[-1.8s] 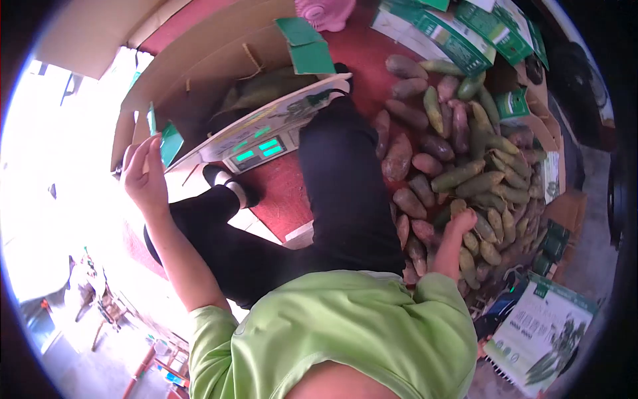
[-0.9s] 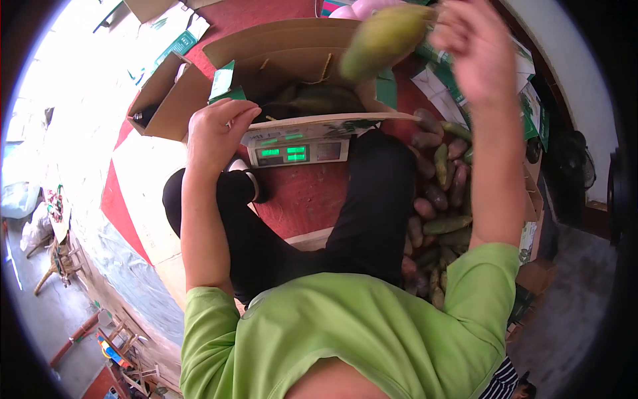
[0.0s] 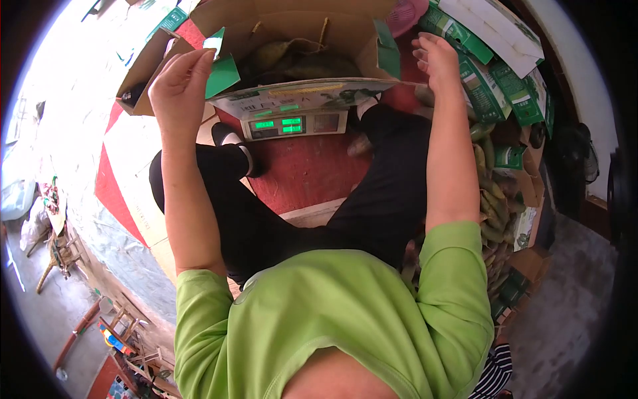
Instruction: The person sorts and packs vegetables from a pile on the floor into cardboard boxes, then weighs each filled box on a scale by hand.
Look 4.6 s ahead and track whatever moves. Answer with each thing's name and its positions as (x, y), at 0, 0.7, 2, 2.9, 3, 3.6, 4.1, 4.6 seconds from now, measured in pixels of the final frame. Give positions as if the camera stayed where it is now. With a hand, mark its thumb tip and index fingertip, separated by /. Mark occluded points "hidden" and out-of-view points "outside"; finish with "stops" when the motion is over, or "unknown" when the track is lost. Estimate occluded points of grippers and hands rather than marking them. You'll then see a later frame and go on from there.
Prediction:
left hand: (210, 57)/(208, 56) (215, 53)/(213, 51) (213, 55)/(211, 51) (207, 56)/(209, 51) (201, 54)/(205, 51) (181, 51)/(186, 43) (182, 44)/(181, 49) (195, 45)/(197, 57)
right hand: (421, 38)/(419, 34) (408, 44)/(405, 40) (397, 44)/(390, 40) (390, 45)/(384, 40) (389, 45)/(382, 40) (395, 46)/(388, 41) (398, 47)/(392, 40) (394, 47)/(386, 39)

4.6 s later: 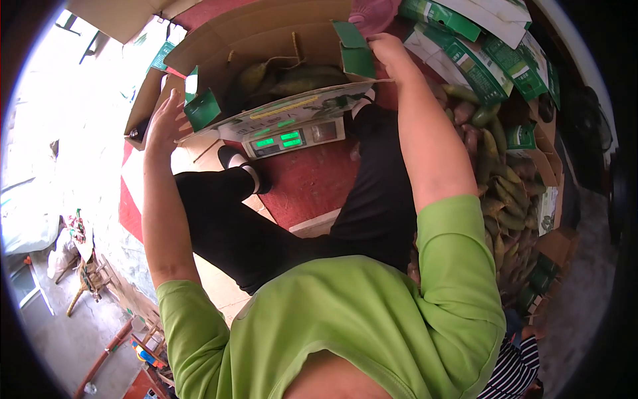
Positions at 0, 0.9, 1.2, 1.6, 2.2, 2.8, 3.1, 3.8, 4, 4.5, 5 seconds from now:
green and white cardboard radish box: (277, 72) (281, 68) (254, 72) (188, 99) (162, 271) (218, 292) (210, 309) (213, 302) stops
left hand: (174, 88)/(182, 96) (182, 88)/(190, 96) (184, 87)/(191, 98) (143, 132)/(168, 129) (152, 307)/(165, 291) (189, 333)/(199, 322) (184, 337)/(191, 331) (242, 242)/(242, 234) (252, 229)/(251, 221) (236, 224)/(234, 217) (182, 195)/(180, 187)
right hand: (369, 45)/(360, 38) (364, 41)/(361, 38) (369, 43)/(363, 33) (317, 18)/outside (169, 199)/(159, 171) (220, 248)/(229, 235) (213, 262)/(206, 248) (285, 64)/(282, 32) (445, 97)/(448, 80) (451, 140)/(452, 134) (515, 66)/(512, 70)

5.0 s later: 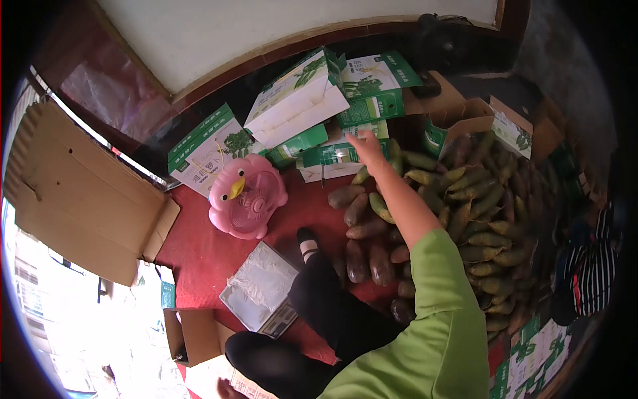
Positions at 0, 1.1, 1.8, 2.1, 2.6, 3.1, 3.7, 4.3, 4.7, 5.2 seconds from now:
green and white cardboard radish box: (296, 100) (294, 99) (348, 138) (366, 162) (226, 181) (167, 246) (222, 273) (242, 284) (238, 292) (234, 289)
left hand: (226, 383)/(223, 380) (229, 307)/(223, 301) (244, 220)/(258, 215) (276, 212)/(304, 209) (183, 285)/(201, 259) (169, 335)/(162, 325) (209, 340)/(194, 329) (206, 334)/(211, 328) (174, 345)/(173, 337) (223, 339)/(216, 328)
right hand: (346, 136)/(352, 137) (327, 79)/(344, 79) (427, 143)/(424, 132) (460, 192)/(456, 163) (358, 294)/(337, 173) (225, 243)/(212, 220) (262, 251)/(254, 239) (269, 247)/(264, 245) (265, 242)/(265, 243) (262, 226)/(258, 220)

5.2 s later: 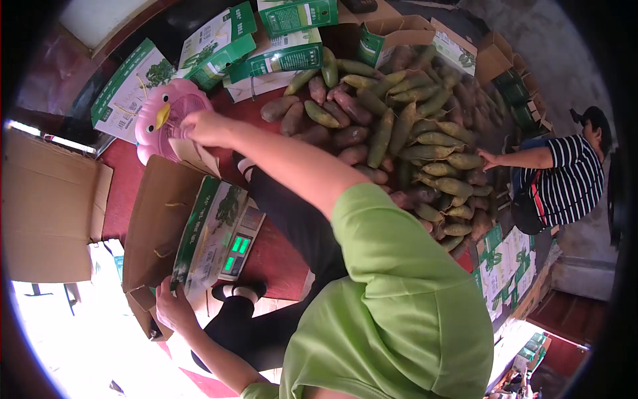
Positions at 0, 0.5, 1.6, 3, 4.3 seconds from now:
long green radish: hidden hidden (439, 173) (166, 146) hidden
left hand: (178, 288)/(166, 276) (179, 279)/(174, 274) (181, 282)/(179, 278) stops
right hand: (191, 135)/(186, 132) (371, 172)/(371, 168) (429, 167)/(428, 165) (186, 137)/(174, 103) (422, 153)/(426, 152)

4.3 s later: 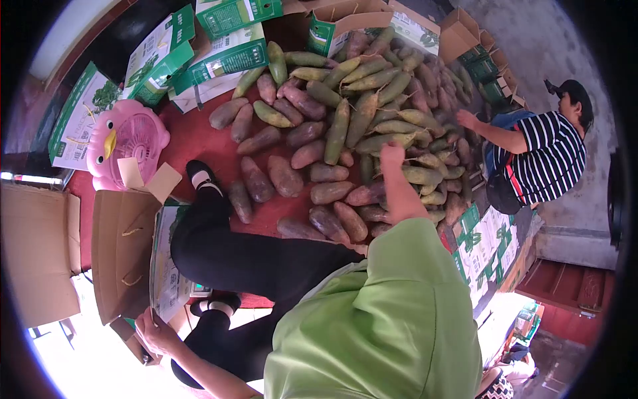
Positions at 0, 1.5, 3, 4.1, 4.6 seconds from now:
green and white cardboard radish box: (140, 254) (133, 268) (134, 258) (141, 250) (137, 263)
left hand: (153, 315)/(148, 309) (155, 320)/(149, 311) (152, 314)/(147, 304) (156, 319)/(146, 304) (160, 334)/(145, 321)
right hand: (383, 145)/(387, 143) (374, 151)/(383, 154) (251, 149)/(255, 146) (367, 95)/(365, 96) (368, 109)/(364, 111)

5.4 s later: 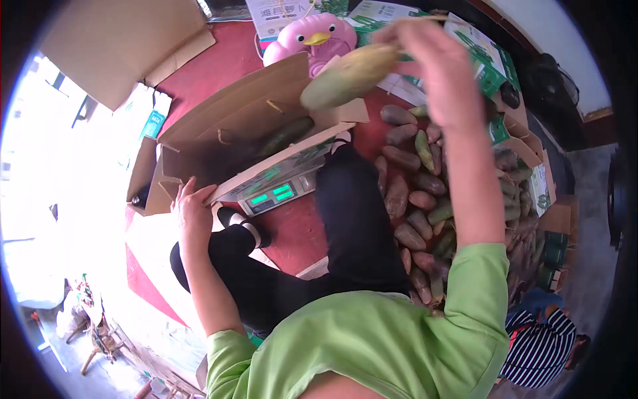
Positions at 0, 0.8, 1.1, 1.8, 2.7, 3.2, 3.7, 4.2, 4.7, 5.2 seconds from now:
green and white cardboard radish box: (257, 140) (258, 138) (261, 138) (263, 139) (263, 132) (249, 134) (258, 135) (267, 136) stops
tapered yellow-green radish: (351, 77) hidden hidden hidden (253, 150) stops
long green radish: (442, 211) (442, 211) (442, 211) (442, 211) (445, 202) (401, 76) (271, 140) hidden hidden hidden
left hand: (206, 202)/(212, 186) (204, 198)/(210, 183) (206, 192)/(208, 182) (201, 193)/(201, 188) (227, 210)/(220, 191) (224, 213)/(218, 193) (221, 209)/(219, 191) (217, 200)/(215, 191) (212, 195)/(212, 188) (218, 205)/(217, 191)
right hand: (408, 30)/(386, 35) (315, 70)/(312, 65) (443, 143)/(441, 140) (436, 223)/(442, 225) (442, 203)/(437, 204) (412, 128)/(412, 91) (303, 112)/(287, 95) (432, 170)/(436, 152) (444, 273)/(452, 265) (434, 283)/(442, 272)

